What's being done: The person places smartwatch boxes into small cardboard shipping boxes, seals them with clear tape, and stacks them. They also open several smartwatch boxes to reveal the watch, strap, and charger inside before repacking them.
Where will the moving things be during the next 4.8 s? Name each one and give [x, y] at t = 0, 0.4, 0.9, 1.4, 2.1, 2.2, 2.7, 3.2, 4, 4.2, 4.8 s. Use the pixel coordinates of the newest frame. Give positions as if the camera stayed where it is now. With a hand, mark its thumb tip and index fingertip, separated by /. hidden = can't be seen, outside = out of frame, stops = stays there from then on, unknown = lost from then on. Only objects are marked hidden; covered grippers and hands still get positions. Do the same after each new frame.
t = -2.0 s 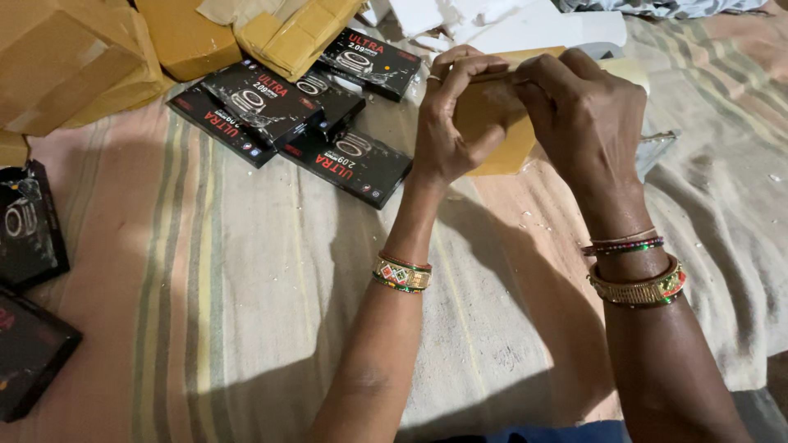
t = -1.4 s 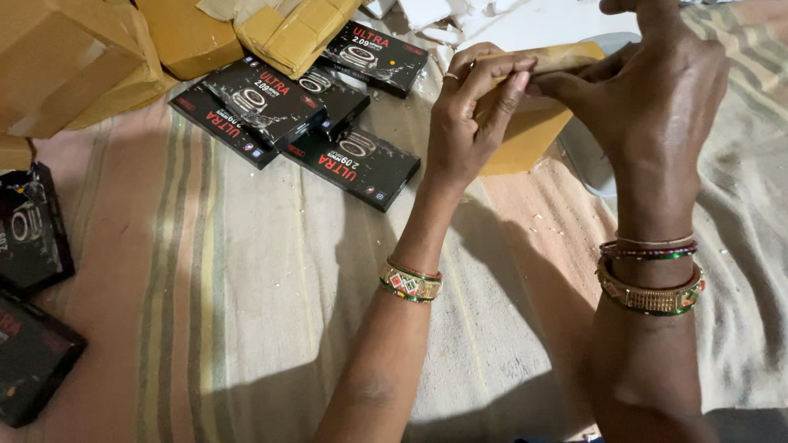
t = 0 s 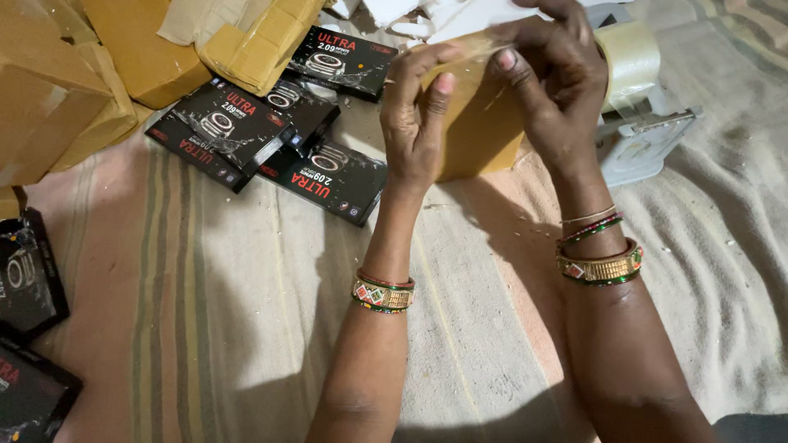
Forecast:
small brown cardboard shipping box: [483, 108] [447, 58] [445, 137] [437, 117] [419, 152] [415, 154] [412, 154] [390, 176] outside outside hidden
black Ultra smartwatch box: [27, 394] [27, 394] [27, 394] [27, 394] [27, 394] [27, 394] [27, 394] [27, 394] [27, 394] [27, 394] outside
left hand: [445, 78]/[447, 55] [380, 63]/[381, 61] [378, 123]/[383, 124] [370, 103]/[340, 76] [364, 134]/[348, 107] [369, 131]/[349, 108] [410, 129]/[403, 107] [314, 108]/[317, 91] [243, 258]/[230, 248] [216, 265]/[201, 256] [22, 307]/outside
right hand: [496, 57]/[510, 25] [457, 97]/[489, 53] [388, 148]/[415, 97] [482, 77]/[520, 57] [380, 178]/[389, 128] [369, 184]/[375, 127] [459, 136]/[485, 121] [437, 149]/[447, 132] [141, 274]/[126, 258] outside [257, 202]/[250, 195]

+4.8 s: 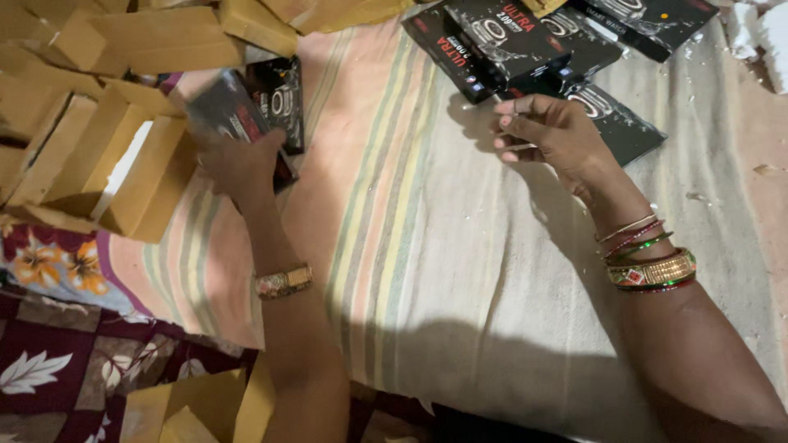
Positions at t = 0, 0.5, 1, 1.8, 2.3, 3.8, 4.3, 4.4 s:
black Ultra smartwatch box: [234, 123] [273, 122] outside [663, 137] [694, 120] [778, 153] stops
black Ultra smartwatch box: [281, 101] [297, 112] [362, 83] [510, 17] stops
white plastic tray: hidden hidden hidden hidden hidden [704, 115] [617, 65] [604, 70]
left hand: [283, 134]/[188, 122] [315, 129]/[244, 92] [493, 55]/outside [622, 90]/[645, 102] [681, 103]/[688, 79] [716, 128]/[647, 67] [602, 48]/[643, 33] [578, 41]/[641, 32]
right hand: [508, 120]/[499, 112] [584, 89]/[578, 79] [711, 58]/[707, 48] [651, 132]/[696, 95] [739, 111]/[725, 82] [772, 120]/outside outside [756, 127]/[767, 101]

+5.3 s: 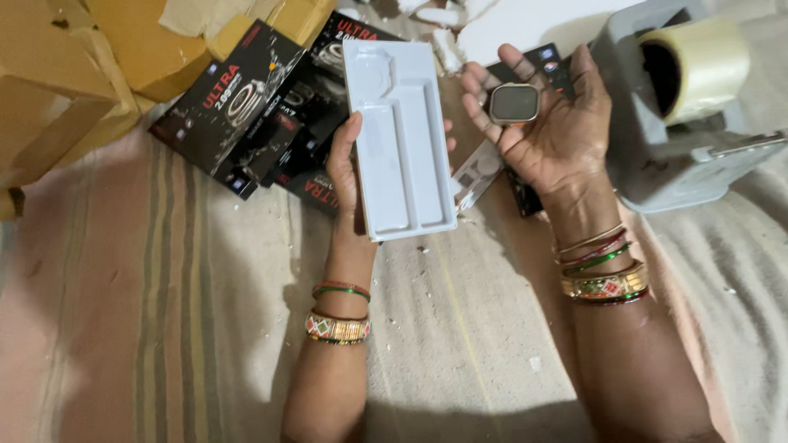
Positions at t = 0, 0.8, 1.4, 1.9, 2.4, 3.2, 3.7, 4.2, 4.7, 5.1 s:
white plastic tray: [399, 138] [435, 147] [433, 148] [412, 145] [438, 158] [469, 176] [427, 150] [353, 139] [354, 138] [394, 145]
smartwatch body: [513, 103] [570, 121] [550, 128] [505, 133] [505, 81] [436, 110] [383, 98] [303, 97] [305, 92] [347, 99]
orange watch straps: hidden hidden hidden hidden hidden hidden hidden [428, 187] [446, 135] [424, 122]
left hand: [350, 114]/[412, 88] [387, 112]/[454, 100] [385, 114]/[459, 103] [359, 110]/[414, 90] [401, 132]/[442, 121] [451, 169]/[466, 167] [378, 125]/[406, 110] [292, 121]/[350, 84] [292, 117]/[358, 81] [338, 114]/[373, 98]
right hand: [592, 45]/[503, 49] [647, 45]/[531, 23] [621, 76]/[542, 57] [546, 56]/[507, 99] [524, 79]/[523, 56] [456, 111]/[462, 102] [472, 95]/[474, 85] [454, 157]/[442, 140] [475, 125]/[472, 117] [449, 123]/[452, 101]

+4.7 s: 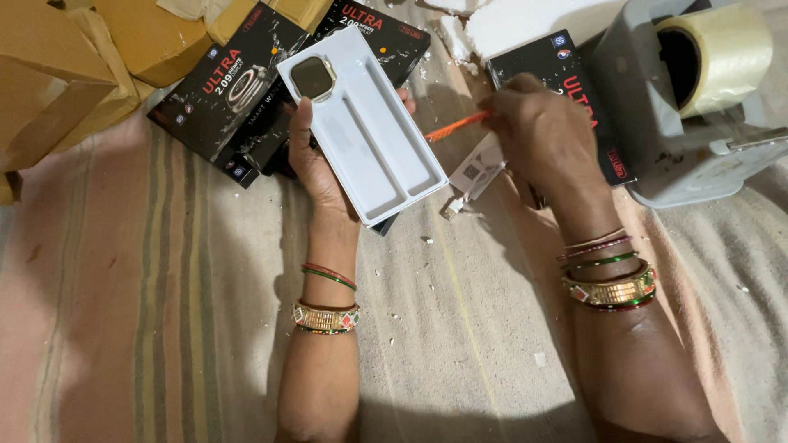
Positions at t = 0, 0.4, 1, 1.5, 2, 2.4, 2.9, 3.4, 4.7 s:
white plastic tray: [363, 127] [403, 135] [401, 135] [405, 133] [396, 132] [376, 128] [378, 130] [400, 133] [394, 134]
smartwatch body: [313, 78] [356, 86] [362, 82] [354, 86] [346, 84] [324, 85] [325, 88] [358, 86] [350, 85]
orange watch straps: [458, 126] [439, 110] [422, 134] [428, 127] [423, 136] [404, 130] [404, 130] [426, 131] [441, 172]
white charging cable: [468, 194] [468, 194] hidden hidden hidden [475, 188] [456, 169] [432, 146] [398, 177]
white paper leaflet: [478, 169] [478, 169] [478, 169] [478, 169] [478, 169] [478, 169] [478, 169] hidden [411, 118]
left hand: [300, 104]/[368, 67] [347, 101]/[382, 85] [353, 107]/[389, 89] [342, 107]/[390, 86] [335, 105]/[404, 81] [311, 108]/[375, 75] [313, 107]/[377, 74] [345, 108]/[392, 91] [331, 103]/[369, 81]
right hand: [488, 116]/[485, 107] [463, 113]/[467, 90] [424, 168]/[431, 134] [445, 116]/[453, 114] [469, 130]/[470, 124] [487, 187]/[475, 168] [481, 183]/[477, 170] [440, 132]/[441, 131] [447, 129]/[436, 120]

